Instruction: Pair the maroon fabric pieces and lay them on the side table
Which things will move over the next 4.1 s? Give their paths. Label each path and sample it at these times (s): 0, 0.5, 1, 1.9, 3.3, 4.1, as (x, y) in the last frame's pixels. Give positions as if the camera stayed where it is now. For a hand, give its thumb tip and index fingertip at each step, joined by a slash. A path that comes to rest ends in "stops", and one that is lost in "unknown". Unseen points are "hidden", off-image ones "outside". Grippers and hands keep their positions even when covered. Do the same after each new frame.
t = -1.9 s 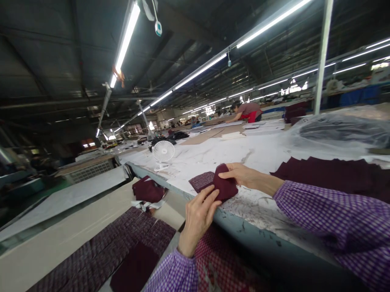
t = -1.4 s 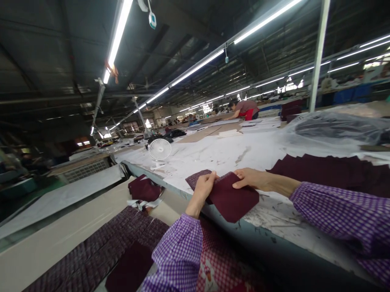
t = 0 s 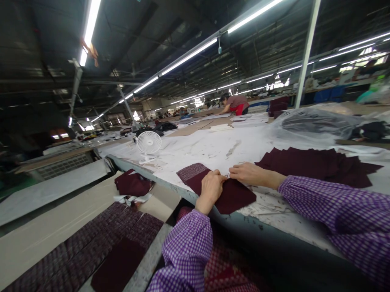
maroon fabric piece: (235, 195) (234, 196) (231, 197) (230, 197) (298, 164) (301, 161)
maroon fabric piece: (193, 177) (193, 177) (193, 177) (193, 177) (201, 175) (200, 179)
left hand: (224, 179)/(228, 180) (224, 179)/(229, 180) (212, 183)/(216, 185) (205, 186)/(209, 188) (212, 186)/(212, 185) (197, 180)/(200, 186)
right hand: (235, 177)/(233, 180) (233, 176)/(227, 179) (238, 180)/(224, 183) (230, 179)/(214, 185) (287, 143)/(298, 144) (215, 177)/(221, 178)

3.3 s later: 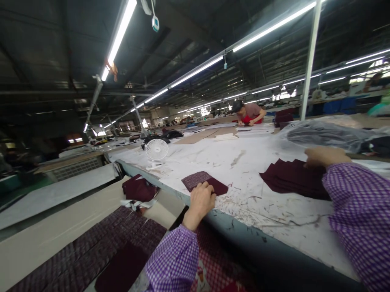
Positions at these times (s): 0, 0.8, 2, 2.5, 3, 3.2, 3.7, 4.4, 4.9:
maroon fabric piece: (205, 182) (205, 186) (160, 169) (222, 203) (216, 182) (228, 191) (225, 199) (240, 201) (241, 200)
left hand: (215, 194)/(215, 194) (200, 187)/(203, 194) (148, 182)/(149, 185) (208, 191)/(212, 197) (207, 187)/(208, 190) (224, 207)/(226, 210) (208, 168)/(214, 181) (228, 187)/(233, 186) (228, 188)/(233, 186)
right hand: (290, 155)/(301, 156) (218, 185)/(224, 187) (209, 191)/(210, 191) (224, 169)/(220, 184) (221, 161)/(216, 170) (219, 175)/(216, 174) (228, 185)/(218, 170) (243, 180)/(238, 181) (240, 181)/(239, 183)

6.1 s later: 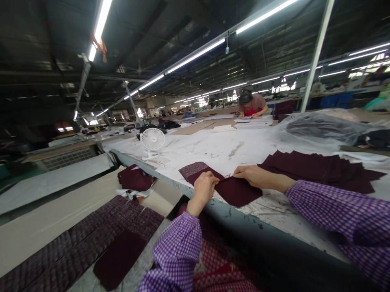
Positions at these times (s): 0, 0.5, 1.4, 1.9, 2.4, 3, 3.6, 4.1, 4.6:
maroon fabric piece: (238, 191) (237, 193) (238, 193) (283, 161) (290, 162) (303, 163) stops
maroon fabric piece: (195, 172) (195, 172) (195, 172) (195, 172) (204, 171) (204, 172) (208, 181) (215, 185) (222, 184)
left hand: (217, 180)/(221, 182) (215, 180)/(219, 181) (215, 187)/(213, 183) (211, 183)/(213, 185) (207, 179)/(210, 181) (202, 172)/(200, 175) (204, 180)/(203, 182) (203, 181)/(204, 186) unknown
right hand: (246, 177)/(234, 180) (240, 178)/(224, 180) (230, 181)/(219, 178) (278, 150)/(281, 154) unknown

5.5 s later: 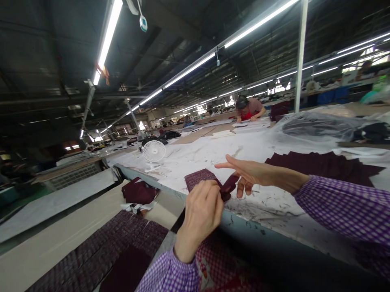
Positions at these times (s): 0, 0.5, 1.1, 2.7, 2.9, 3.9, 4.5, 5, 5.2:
maroon fabric piece: (227, 187) (228, 192) (224, 185) (241, 201) (240, 200) (237, 202) stops
left hand: (219, 195)/(224, 194) (197, 163)/(208, 173) unknown
right hand: (225, 159)/(217, 173) (228, 176)/(218, 166) (230, 172)/(222, 163) (242, 182)/(241, 185) (246, 181)/(242, 182) (245, 184)/(231, 189) (239, 186)/(223, 191) (236, 186)/(219, 192) (231, 189)/(216, 190)

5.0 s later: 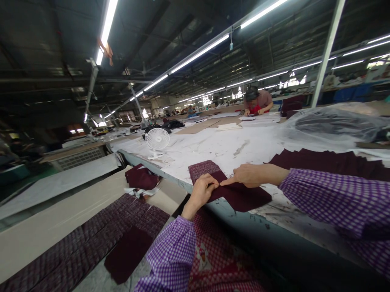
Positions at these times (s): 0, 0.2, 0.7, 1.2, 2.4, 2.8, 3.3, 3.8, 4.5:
maroon fabric piece: (245, 196) (245, 197) (283, 162) (297, 163) stops
maroon fabric piece: (204, 170) (204, 170) (204, 170) (213, 175) (150, 165) (191, 179) (222, 189) (235, 190) (240, 190)
left hand: (216, 184)/(219, 186) (217, 183)/(217, 184) (218, 190)/(218, 186) (207, 179)/(204, 188) (155, 166)/(163, 166) (173, 164)/(177, 169) (219, 199)/(221, 196) (229, 168)/(229, 168) (235, 181)/(239, 178)
right hand: (242, 179)/(223, 183) (236, 181)/(221, 182) (279, 151)/(285, 151) (257, 146)/(256, 147) (218, 185)/(213, 180) (211, 165)/(210, 205) (221, 181)/(218, 177) (243, 184)/(237, 180) (245, 175)/(241, 177)

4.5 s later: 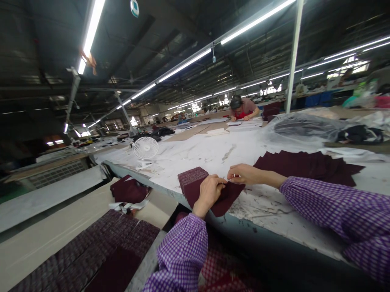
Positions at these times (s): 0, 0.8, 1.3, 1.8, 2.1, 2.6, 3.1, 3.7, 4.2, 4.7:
maroon fabric piece: (226, 196) (228, 198) (227, 202) (223, 204) (224, 205) (222, 206) (220, 206) (280, 163) (264, 173) (264, 173)
maroon fabric piece: (192, 182) (192, 182) (192, 182) (192, 182) (192, 182) (192, 182) (192, 182) (192, 182) (192, 182) (157, 193)
left hand: (224, 186)/(228, 183) (224, 185)/(228, 187) (213, 187)/(215, 185) (208, 191)/(210, 189) (209, 191)/(211, 190) (199, 191)/(203, 192) (197, 191)/(199, 187) (203, 207)/(205, 196) (188, 184)/(192, 190) (160, 183)/(163, 186)
right hand: (233, 180)/(229, 181) (237, 175)/(229, 180) (230, 183)/(226, 186) (233, 185)/(223, 190) (227, 186)/(214, 190) (224, 185)/(210, 191) (221, 188)/(206, 186) (273, 150)/(276, 151) (225, 163)/(223, 165) (198, 181)/(202, 188)

